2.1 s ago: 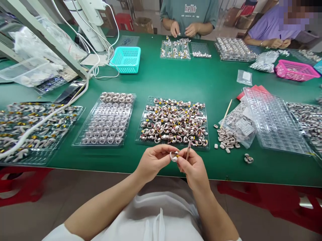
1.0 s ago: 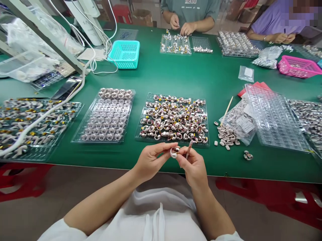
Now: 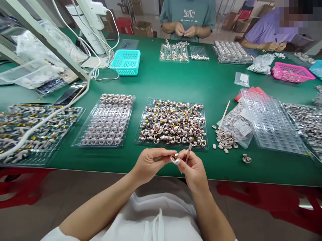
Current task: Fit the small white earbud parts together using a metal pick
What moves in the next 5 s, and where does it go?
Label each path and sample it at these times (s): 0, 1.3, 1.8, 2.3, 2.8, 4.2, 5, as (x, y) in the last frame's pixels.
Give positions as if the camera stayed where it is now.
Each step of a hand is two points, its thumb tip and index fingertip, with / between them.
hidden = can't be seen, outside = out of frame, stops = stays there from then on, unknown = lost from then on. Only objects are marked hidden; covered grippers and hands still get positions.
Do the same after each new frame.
white C-shaped earbud: (175, 159) (178, 161) (174, 158) (172, 156) (172, 157) (182, 157) (174, 153)
metal tweezers pick: (188, 154) (189, 156) (218, 162) (207, 166) (202, 162) (230, 149) (198, 161)
left hand: (174, 159)/(177, 154) (178, 163)/(178, 156) (176, 157)/(176, 155) (173, 154)/(174, 152) (174, 156)/(174, 153) (184, 157)/(184, 158) (178, 152)/(178, 152)
right hand: (176, 159)/(178, 161) (178, 160)/(180, 158) (208, 161)/(198, 158) (199, 166)/(198, 161) (195, 163)/(194, 159) (228, 149)/(227, 148) (191, 164)/(188, 158)

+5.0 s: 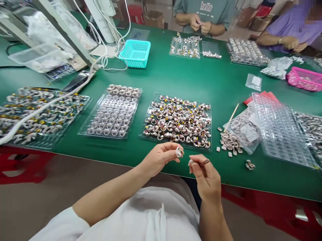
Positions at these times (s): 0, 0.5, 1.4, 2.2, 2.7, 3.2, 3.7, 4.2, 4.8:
white C-shaped earbud: (179, 153) (176, 158) (179, 162) (181, 163) stops
metal tweezers pick: (202, 163) (196, 164) (201, 167) (200, 162) (199, 162) (203, 170) (204, 164) (202, 164) (202, 167)
small white earbud cap: (191, 162) (179, 159) (181, 159) (183, 159) stops
left hand: (183, 152)/(182, 152) (179, 157)/(179, 156) (178, 161)/(182, 156) (179, 161)/(186, 157) (179, 161)/(186, 156) (182, 161)/(187, 157) stops
right hand: (195, 165)/(192, 159) (183, 162)/(181, 156) (182, 165)/(184, 160) (184, 163)/(185, 156) (185, 164)/(184, 156) (187, 167)/(188, 162) stops

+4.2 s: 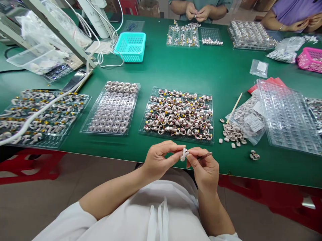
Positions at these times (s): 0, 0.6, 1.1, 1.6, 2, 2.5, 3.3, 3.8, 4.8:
metal tweezers pick: (203, 156) (203, 159) (204, 160) (201, 155) (199, 158) (199, 158) (198, 165) (197, 168) (196, 167)

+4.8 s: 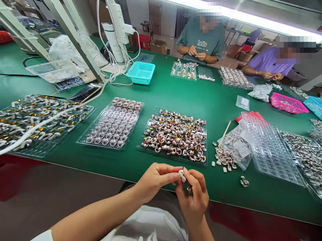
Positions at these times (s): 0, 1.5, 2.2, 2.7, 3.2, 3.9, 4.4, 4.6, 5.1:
white C-shaped earbud: (182, 175) (170, 189) (182, 189) (178, 183) (180, 176) (178, 181) (175, 181) (171, 182) hidden
metal tweezers pick: (190, 189) (183, 190) hidden hidden (188, 188) (181, 198) (180, 198) (180, 193) (185, 186)
left hand: (181, 176)/(184, 172) (175, 188)/(177, 174) (181, 199)/(187, 173) (178, 189)/(184, 170) (178, 177)/(176, 178) (180, 195)/(185, 173) (179, 195)/(183, 174) (169, 189)/(175, 174) (133, 116)/(136, 116)
right hand: (180, 180)/(182, 173) (173, 191)/(167, 184) (180, 190)/(174, 184) (177, 183)/(171, 180) (180, 180)/(180, 169) (178, 187)/(175, 176) (177, 186)/(174, 174) (172, 186)/(169, 173) (178, 179)/(178, 163)

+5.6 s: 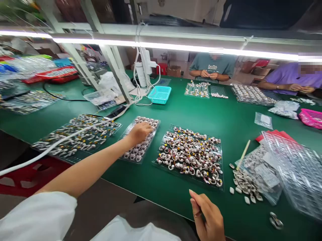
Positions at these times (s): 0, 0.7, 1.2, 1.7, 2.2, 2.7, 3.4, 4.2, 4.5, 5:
metal tweezers pick: (200, 213) (225, 189) (227, 192) (209, 195) (204, 195) (208, 195) (207, 204) (202, 215) (196, 208) (200, 210)
white C-shaped earbud with exposed wiring: hidden (220, 182) (213, 188) (193, 190) (191, 192) (193, 192) (192, 199) (188, 199) (188, 195) (190, 194)
left hand: (149, 130)/(152, 132) (185, 188)/(191, 187) (189, 190)/(193, 181) (192, 197)/(191, 188) (191, 194)/(191, 193) (191, 194)/(190, 191) (190, 197)/(190, 191) (185, 193)/(192, 191) (188, 192)/(192, 188) (191, 192)/(193, 189)
right hand: (194, 203)/(190, 192) (219, 182)/(220, 182) (217, 189)/(215, 189) (198, 193)/(198, 189) (195, 194)/(194, 190) (199, 196)/(197, 191) (196, 202)/(194, 200) (194, 205)/(190, 196) (192, 202)/(190, 195) (194, 200)/(193, 196)

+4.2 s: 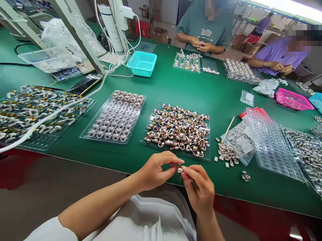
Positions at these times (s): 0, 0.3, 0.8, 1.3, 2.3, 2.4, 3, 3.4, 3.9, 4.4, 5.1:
metal tweezers pick: (193, 183) (187, 179) (191, 179) (193, 181) (188, 183) (187, 183) (187, 186) (187, 186) (184, 188) (188, 184) (191, 182)

